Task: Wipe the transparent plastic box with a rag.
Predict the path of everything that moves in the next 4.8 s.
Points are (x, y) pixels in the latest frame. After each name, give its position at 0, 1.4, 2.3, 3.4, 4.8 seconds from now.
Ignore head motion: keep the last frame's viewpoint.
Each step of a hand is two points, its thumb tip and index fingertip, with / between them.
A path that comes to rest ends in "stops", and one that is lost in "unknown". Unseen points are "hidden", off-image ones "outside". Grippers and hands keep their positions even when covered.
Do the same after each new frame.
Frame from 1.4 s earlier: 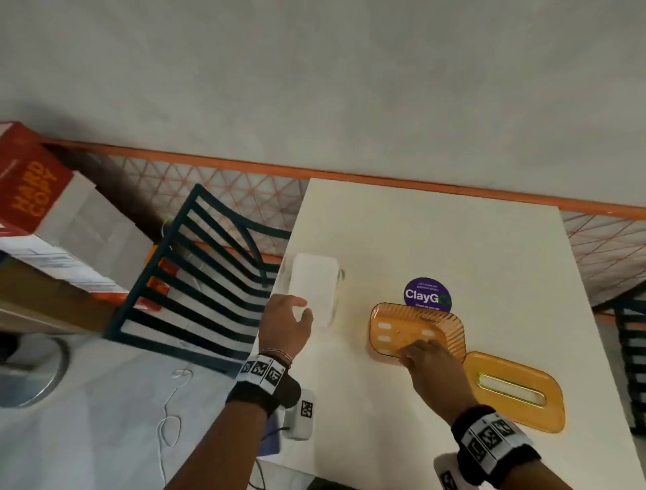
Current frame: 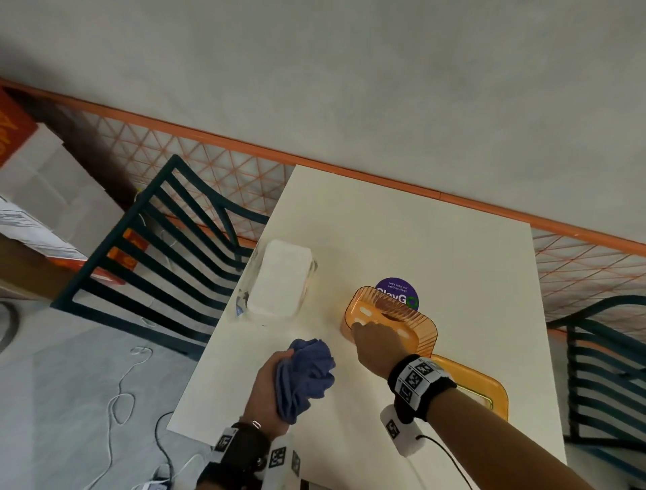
transparent orange ribbed plastic box: (392, 321) (399, 299) (404, 309) (418, 314) (394, 282)
blue rag: (305, 376) (367, 294) (374, 291) (405, 291) (329, 366)
left hand: (303, 358)/(307, 358) (374, 316)/(376, 282) (378, 314)/(385, 274) (403, 304)/(411, 267) (347, 302)/(357, 322)
right hand: (366, 338)/(362, 334) (422, 290)/(402, 288) (430, 298)/(407, 301) (427, 321)/(410, 320) (456, 288)/(432, 279)

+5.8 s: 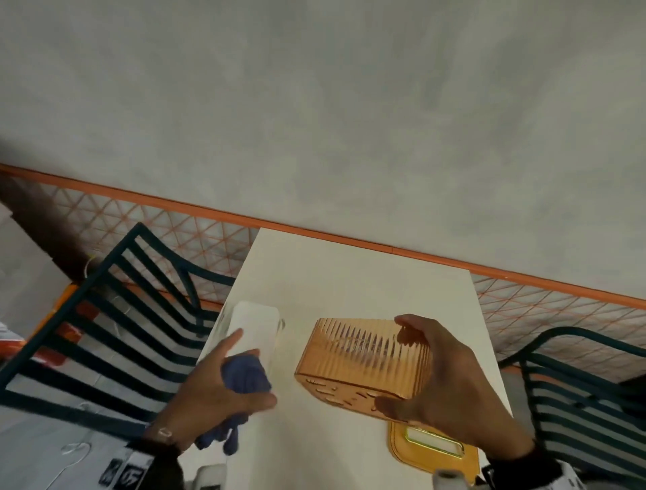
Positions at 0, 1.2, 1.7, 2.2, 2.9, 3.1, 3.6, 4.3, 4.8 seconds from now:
transparent orange ribbed plastic box: (363, 364) (377, 371) (352, 360) (370, 349) (345, 300) (375, 345) (371, 352) (391, 346) (396, 355)
blue rag: (240, 389) (316, 366) (315, 364) (315, 363) (315, 331) (334, 343) (319, 352) (339, 332) (294, 342)
left hand: (276, 401)/(251, 330) (371, 367)/(377, 330) unknown
right hand: (378, 418)/(394, 322) (355, 426)/(381, 331) (365, 420)/(391, 327) (373, 420)/(393, 337) (358, 376)/(393, 310) (363, 407)/(391, 321) (364, 417)/(395, 326) (393, 405)/(400, 324) (409, 400)/(401, 333)

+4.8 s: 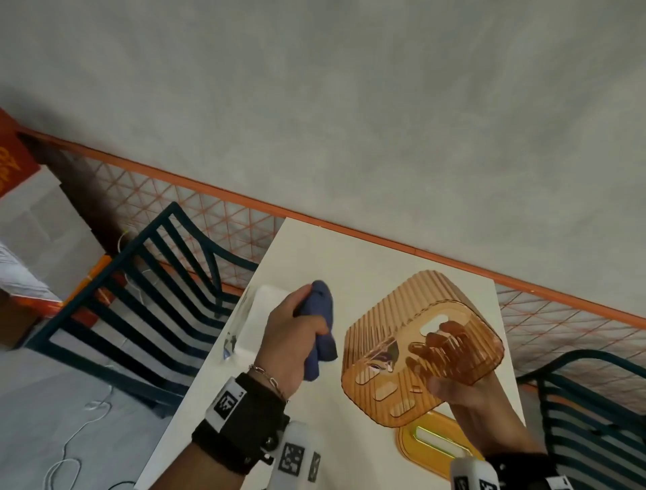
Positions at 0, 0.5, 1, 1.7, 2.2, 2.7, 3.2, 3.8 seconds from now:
transparent orange ribbed plastic box: (419, 349) (393, 367) (397, 373) (413, 430) (448, 355) (425, 350) (377, 393) (352, 394)
blue rag: (319, 325) (352, 354) (399, 334) (437, 365) (435, 392) (380, 356) (334, 343) (239, 408)
left hand: (327, 325)/(326, 288) (344, 328)/(354, 307) (371, 333)/(384, 307) (414, 369)/(430, 336) (416, 424)/(432, 404) (364, 351)/(354, 319) (322, 330)/(336, 330) (248, 406)/(238, 391)
right hand: (429, 392)/(425, 328) (395, 410)/(422, 334) (392, 427)/(416, 345) (402, 374)/(406, 358) (487, 352)/(456, 339) (479, 341)/(442, 328) (405, 376)/(392, 386) (334, 413)/(332, 417)

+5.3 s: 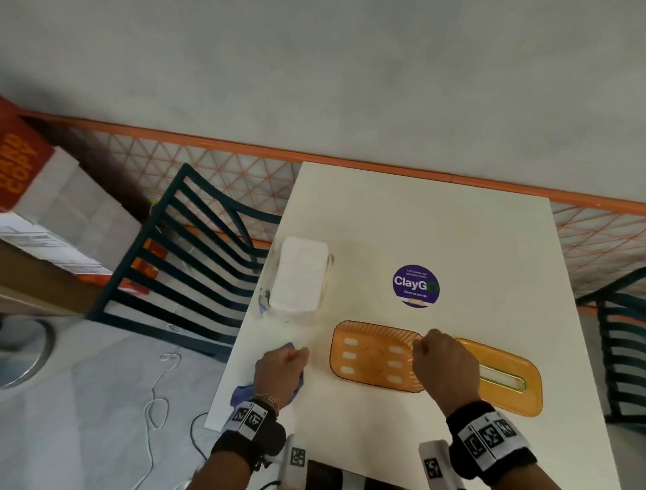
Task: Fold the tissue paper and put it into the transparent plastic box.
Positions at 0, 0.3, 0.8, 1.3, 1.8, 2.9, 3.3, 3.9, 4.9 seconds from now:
transparent orange ribbed plastic box: (378, 356) (398, 338) stops
white tissue paper wad: (300, 275) (300, 275) (299, 271) (298, 272) (304, 253) (419, 339) (543, 412) (503, 450) (410, 362)
left hand: (301, 351)/(303, 369) (281, 333)/(282, 330) (283, 282)/(275, 279) (285, 284)/(278, 278) (278, 269)/(287, 269) (406, 352)/(403, 326) (522, 420)/(521, 402) (490, 460)/(488, 433) (382, 358)/(376, 337)
right hand: (422, 340)/(428, 350) (348, 302)/(349, 291) (312, 267)/(325, 268) (307, 270)/(315, 269) (317, 259)/(315, 251) (440, 355)/(434, 331) (551, 436)/(556, 418) (508, 468)/(518, 438) (438, 369)/(437, 366)

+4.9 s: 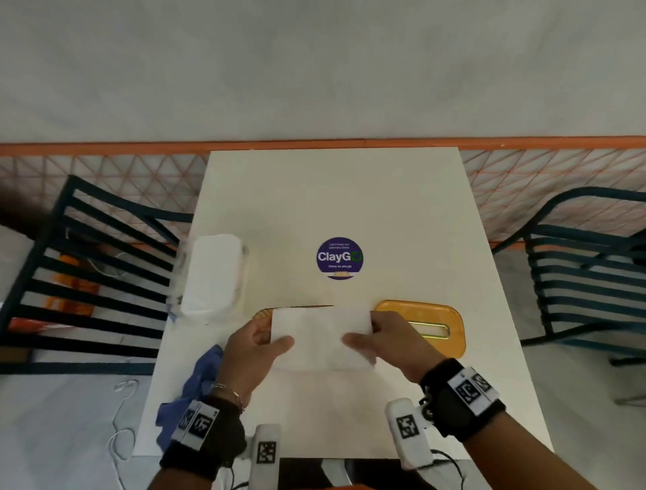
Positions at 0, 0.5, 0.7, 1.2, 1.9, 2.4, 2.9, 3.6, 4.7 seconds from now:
white tissue paper wad: (322, 337) (298, 336) (299, 336) (293, 328) (297, 329) (290, 343) stops
white tissue paper wad: (213, 274) (213, 274) (213, 274) (213, 274) (213, 274) (215, 272) (217, 272) (220, 262) (314, 307)
left hand: (292, 341)/(285, 321) (274, 330)/(272, 324) (285, 331)/(274, 314) (324, 354)/(341, 350) (308, 351)/(326, 333) (216, 278)/(187, 274) (222, 283)/(189, 281) (212, 273)/(203, 263) (303, 316)/(294, 291)
right hand: (348, 338)/(349, 336) (326, 334)/(334, 324) (321, 335)/(333, 324) (345, 326)/(348, 328) (350, 323)/(348, 323) (349, 321)/(350, 319) (348, 320)/(350, 319) (314, 307)/(341, 274) (316, 315)/(317, 289)

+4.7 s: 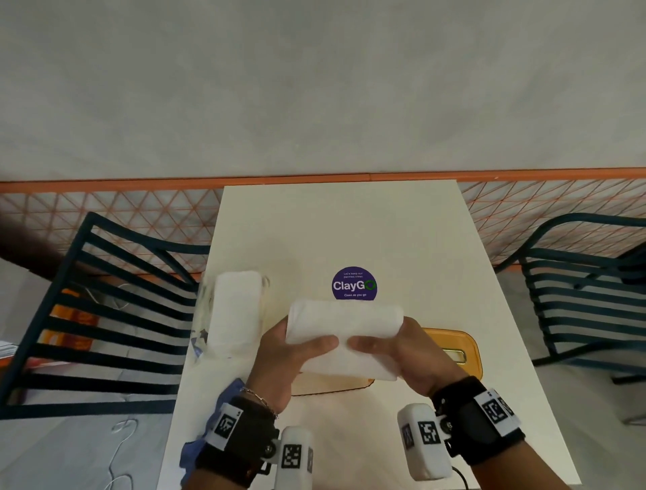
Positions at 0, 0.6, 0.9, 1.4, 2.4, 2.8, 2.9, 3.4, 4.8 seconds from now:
white tissue paper wad: (344, 337) (349, 345) (359, 343) (377, 351) (361, 352) (354, 363) (354, 364) (331, 359) (333, 357)
left hand: (339, 348)/(325, 323) (320, 339)/(303, 313) (325, 337)/(311, 320) (340, 340)/(339, 324) (312, 323)/(313, 317) (318, 336)/(325, 335) (314, 332)/(322, 336) (308, 354)/(296, 352) (305, 366)/(318, 344)
right hand: (352, 346)/(349, 321) (358, 347)/(354, 323) (361, 345)/(347, 321) (380, 348)/(347, 325) (382, 345)/(366, 326) (366, 359)/(358, 342) (365, 362)/(357, 343) (352, 357)/(355, 353) (352, 358)/(349, 347)

